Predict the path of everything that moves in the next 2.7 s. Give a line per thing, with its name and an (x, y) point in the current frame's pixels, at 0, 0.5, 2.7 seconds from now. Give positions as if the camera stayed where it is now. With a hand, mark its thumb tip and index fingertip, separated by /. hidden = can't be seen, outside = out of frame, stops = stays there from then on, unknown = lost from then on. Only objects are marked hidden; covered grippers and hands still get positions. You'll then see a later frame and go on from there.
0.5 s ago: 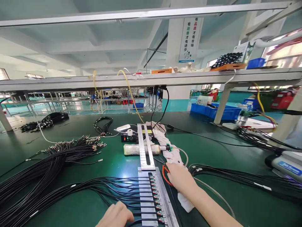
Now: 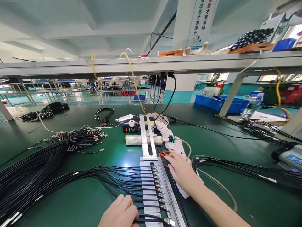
left hand: (132, 220)/(134, 221) (135, 206)/(139, 210) (129, 147)/(133, 137)
right hand: (169, 164)/(164, 161) (177, 206)/(165, 205) (164, 137)/(164, 140)

